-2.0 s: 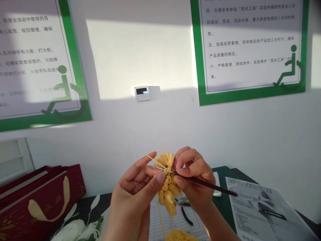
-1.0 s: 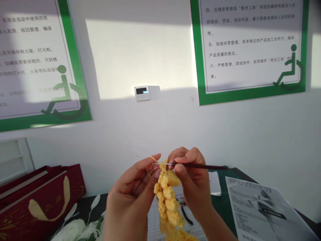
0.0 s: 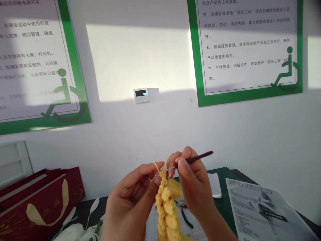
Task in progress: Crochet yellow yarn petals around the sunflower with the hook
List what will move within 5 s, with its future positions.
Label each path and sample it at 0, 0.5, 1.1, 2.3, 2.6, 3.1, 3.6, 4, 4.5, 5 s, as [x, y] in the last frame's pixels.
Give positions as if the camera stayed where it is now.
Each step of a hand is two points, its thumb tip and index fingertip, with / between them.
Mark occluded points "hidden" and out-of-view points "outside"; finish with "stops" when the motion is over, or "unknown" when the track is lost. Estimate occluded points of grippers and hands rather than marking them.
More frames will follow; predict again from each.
crochet hook with dark red handle: [187, 162] [192, 200] [187, 162] [197, 160] [201, 163] [192, 215] [197, 198] [201, 161] [186, 167] [196, 167]
yellow crocheted sunflower: [168, 204] [166, 198] [160, 209] [168, 205] [168, 205] [167, 201] [169, 187] [172, 203] [169, 201] [169, 199]
left hand: [164, 176]/[158, 168] [168, 177]/[162, 169] [166, 178]/[154, 159] [163, 176]/[155, 160] [162, 177]/[155, 162] [164, 177]/[150, 165] [166, 172]/[155, 155] [165, 173]/[150, 155] [163, 173]/[152, 158] [166, 178]/[160, 161]
right hand: [181, 159]/[183, 169] [177, 181]/[175, 180] [182, 160]/[183, 170] [189, 163]/[187, 166] [188, 169]/[186, 172] [176, 176]/[174, 195] [179, 182]/[179, 192] [189, 161]/[185, 167] [176, 169]/[180, 171] [192, 168]/[191, 171]

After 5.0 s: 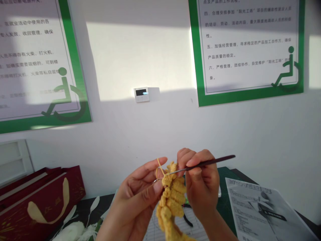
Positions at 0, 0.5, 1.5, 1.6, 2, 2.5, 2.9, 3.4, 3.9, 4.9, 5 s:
crochet hook with dark red handle: [197, 166] [196, 182] [200, 187] [191, 200] [187, 163] [194, 161] [200, 165] [190, 214] [189, 204] [204, 185] [205, 184]
yellow crocheted sunflower: [171, 197] [166, 199] [162, 205] [167, 205] [175, 204] [169, 205] [168, 206] [163, 202] [167, 189] [171, 199] [172, 203]
left hand: [167, 177]/[161, 160] [167, 173]/[155, 156] [167, 178]/[152, 153] [168, 177]/[156, 156] [166, 178]/[156, 153] [163, 176]/[155, 156] [162, 176]/[155, 157] [165, 173]/[151, 158] [167, 173]/[156, 154] [170, 175]/[163, 157] [169, 176]/[162, 157]
right hand: [193, 167]/[192, 170] [173, 175]/[177, 181] [171, 173]/[175, 180] [176, 173]/[173, 184] [181, 165]/[181, 167] [189, 162]/[186, 165] [186, 171]/[185, 174] [172, 183]/[171, 201] [177, 180]/[175, 187] unknown

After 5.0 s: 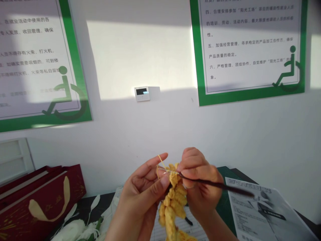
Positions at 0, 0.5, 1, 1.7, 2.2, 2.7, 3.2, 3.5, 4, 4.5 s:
crochet hook with dark red handle: [206, 182] [190, 169] [204, 160] [191, 197] [188, 160] [197, 164] [197, 214] [190, 196] [195, 157] [191, 202]
yellow crocheted sunflower: [173, 201] [166, 204] [176, 206] [164, 199] [165, 205] [167, 207] [170, 204] [166, 186] [168, 200] [165, 191]
left hand: [169, 175]/[163, 156] [167, 173]/[156, 158] [168, 178]/[164, 165] [167, 173]/[157, 158] [160, 175]/[155, 164] [162, 176]/[155, 167] [165, 174]/[156, 164] [163, 171]/[155, 160] [162, 168]/[154, 161] [164, 170]/[157, 161]
right hand: [190, 179]/[189, 183] [177, 168]/[181, 171] [201, 158]/[197, 166] [175, 171]/[173, 185] [182, 164]/[182, 165] [185, 169]/[184, 171] [172, 181]/[174, 198] [175, 183]/[176, 191] [187, 155]/[185, 166] [174, 175]/[171, 183]

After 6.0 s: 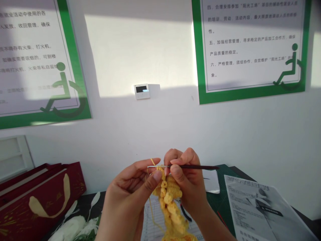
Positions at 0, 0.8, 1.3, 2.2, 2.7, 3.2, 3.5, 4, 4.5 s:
crochet hook with dark red handle: [184, 167] [198, 160] [184, 157] [187, 158] [206, 199] [195, 153] [202, 154] [222, 194] [190, 208]
yellow crocheted sunflower: [170, 201] [165, 208] [174, 199] [170, 194] [174, 186] [178, 201] [172, 201] [174, 200] [167, 193]
ball of yellow yarn: [181, 237] [181, 237] [169, 234] [172, 232] [170, 231] [167, 232] stops
left hand: [162, 170]/[154, 163] [167, 175]/[161, 166] [170, 170]/[163, 162] [162, 167]/[160, 163] [175, 172]/[168, 157] [169, 170]/[162, 158] [166, 171]/[160, 161] [167, 170]/[159, 160] [165, 170]/[158, 159]
right hand: [174, 166]/[178, 170] [195, 158]/[191, 165] [178, 157]/[179, 161] [175, 158]/[175, 160] [187, 171]/[185, 170] [193, 154]/[188, 157] [195, 159]/[190, 160] [184, 175]/[182, 186] [175, 176]/[174, 194]

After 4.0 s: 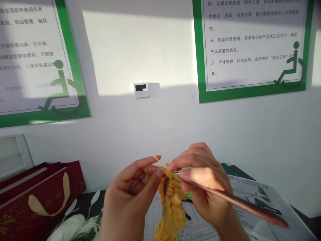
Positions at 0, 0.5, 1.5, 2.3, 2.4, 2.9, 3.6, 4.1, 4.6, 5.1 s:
crochet hook with dark red handle: [221, 193] [188, 207] [179, 156] [197, 173] [195, 188] [204, 161] [182, 152] [175, 153] [178, 148] [180, 149]
yellow crocheted sunflower: [172, 199] [165, 192] [181, 193] [169, 192] [167, 192] [178, 201] [170, 198] [170, 200] [184, 188] [181, 195]
ball of yellow yarn: [165, 232] [165, 232] [165, 232] [165, 232] [165, 232] [165, 232] [165, 232] [165, 232] [176, 226] [178, 230]
left hand: [166, 169]/[157, 159] [163, 169]/[157, 158] [166, 166]/[161, 161] [164, 169]/[154, 158] [163, 168]/[154, 158] [168, 172]/[161, 166] [168, 168]/[164, 164] [159, 169]/[163, 166] [146, 153]/[149, 146] [143, 153]/[150, 163]
right hand: [182, 174]/[180, 185] [174, 175]/[172, 194] [175, 152]/[178, 163] [182, 170]/[180, 170] [176, 173]/[172, 178] [195, 161]/[192, 163] [181, 151]/[175, 157] [177, 147]/[174, 155] [178, 141]/[177, 149] [178, 145]/[176, 153]

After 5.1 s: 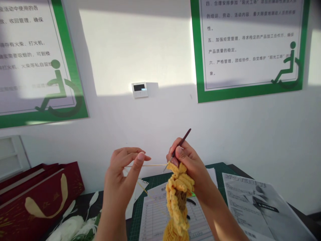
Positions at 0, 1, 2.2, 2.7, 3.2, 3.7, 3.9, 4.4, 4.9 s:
crochet hook with dark red handle: [178, 149] [171, 156] stops
yellow crocheted sunflower: [179, 195] [180, 203] [177, 203] [174, 202] [173, 202] [173, 202] [173, 202] [173, 203] [172, 204]
left hand: [141, 154]/[148, 163] [139, 161]/[140, 187] [169, 175]/[156, 148] [171, 174]/[153, 146] [173, 174]/[153, 146] [175, 175]/[154, 146] [175, 175]/[154, 145] [173, 176]/[152, 145] [172, 176]/[151, 145]
right hand: [175, 145]/[173, 153] [166, 152]/[167, 160] [170, 151]/[168, 158] [169, 150]/[167, 157] [168, 150]/[166, 157] stops

